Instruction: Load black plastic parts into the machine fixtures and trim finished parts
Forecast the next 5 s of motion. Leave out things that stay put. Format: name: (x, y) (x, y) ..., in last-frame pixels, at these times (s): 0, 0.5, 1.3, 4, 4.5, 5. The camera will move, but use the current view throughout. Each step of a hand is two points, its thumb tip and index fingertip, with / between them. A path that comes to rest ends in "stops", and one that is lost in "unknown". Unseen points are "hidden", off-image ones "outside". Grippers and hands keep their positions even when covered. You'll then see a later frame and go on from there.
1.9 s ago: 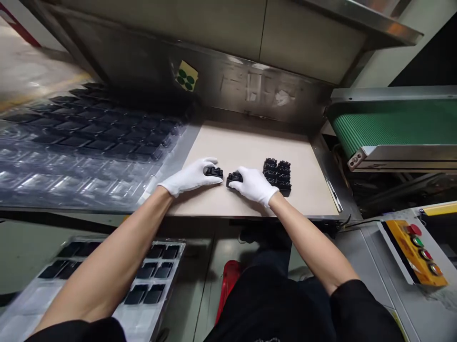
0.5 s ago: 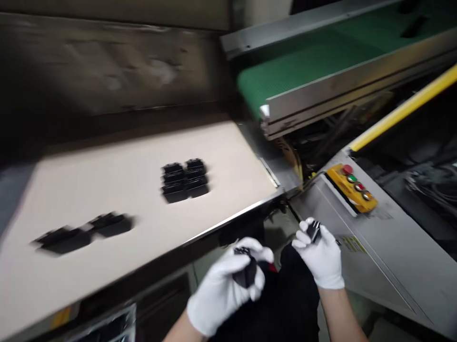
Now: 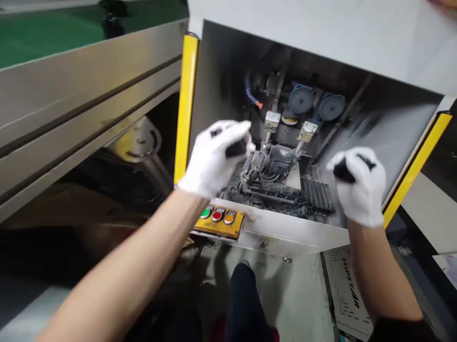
black plastic part: (237, 147) (275, 112) (275, 109) hidden hidden hidden
black plastic part: (346, 170) (307, 122) (310, 120) hidden hidden hidden
left hand: (252, 128)/(244, 135) (290, 104)/(282, 105) (287, 95)/(285, 105) unknown
right hand: (339, 154)/(340, 159) (300, 106)/(306, 114) (311, 95)/(304, 113) (161, 330)/(174, 290) outside/(131, 310) unknown

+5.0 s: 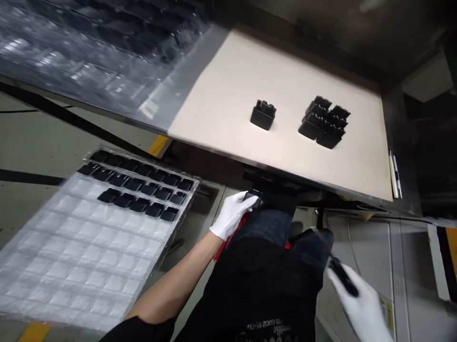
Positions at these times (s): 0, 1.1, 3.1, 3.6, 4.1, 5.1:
black plastic part: (263, 115) (263, 115) (263, 115) (263, 115) (263, 115) (279, 206)
black-handled tool with thin metal tip: hidden (302, 248) hidden hidden (301, 223) (328, 272)

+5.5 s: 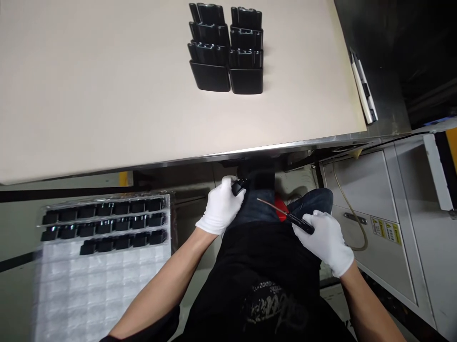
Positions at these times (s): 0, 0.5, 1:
black plastic part: (240, 186) (235, 197) (230, 193)
black-handled tool with thin metal tip: (300, 223) (317, 228) (314, 234)
left hand: (242, 190)/(235, 180) (235, 209)/(236, 194) (224, 199)/(229, 191)
right hand: (296, 224)/(309, 235) (303, 230)/(323, 243) (306, 236)/(320, 246)

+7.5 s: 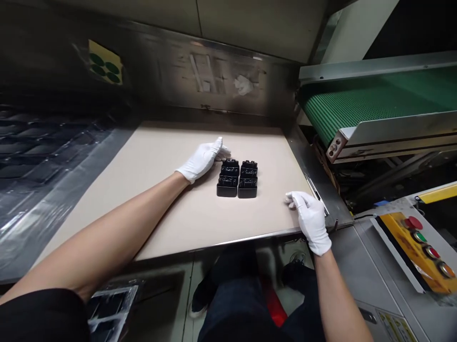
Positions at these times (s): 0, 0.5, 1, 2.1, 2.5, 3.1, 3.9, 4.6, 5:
left hand: (225, 137)/(230, 156) (210, 124)/(224, 149) (189, 118)/(213, 136) (194, 119)/(212, 136) (199, 121)/(213, 138) stops

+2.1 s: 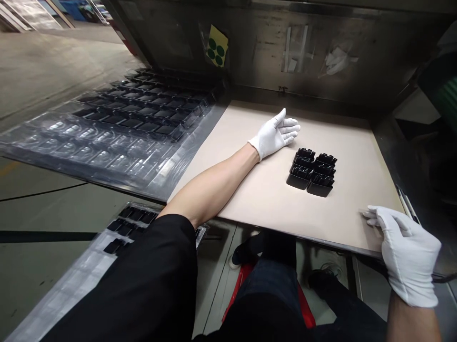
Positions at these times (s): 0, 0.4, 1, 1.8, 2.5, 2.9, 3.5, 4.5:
left hand: (283, 102)/(294, 122) (287, 105)/(294, 125) (288, 104)/(295, 125) (291, 106)/(295, 125) stops

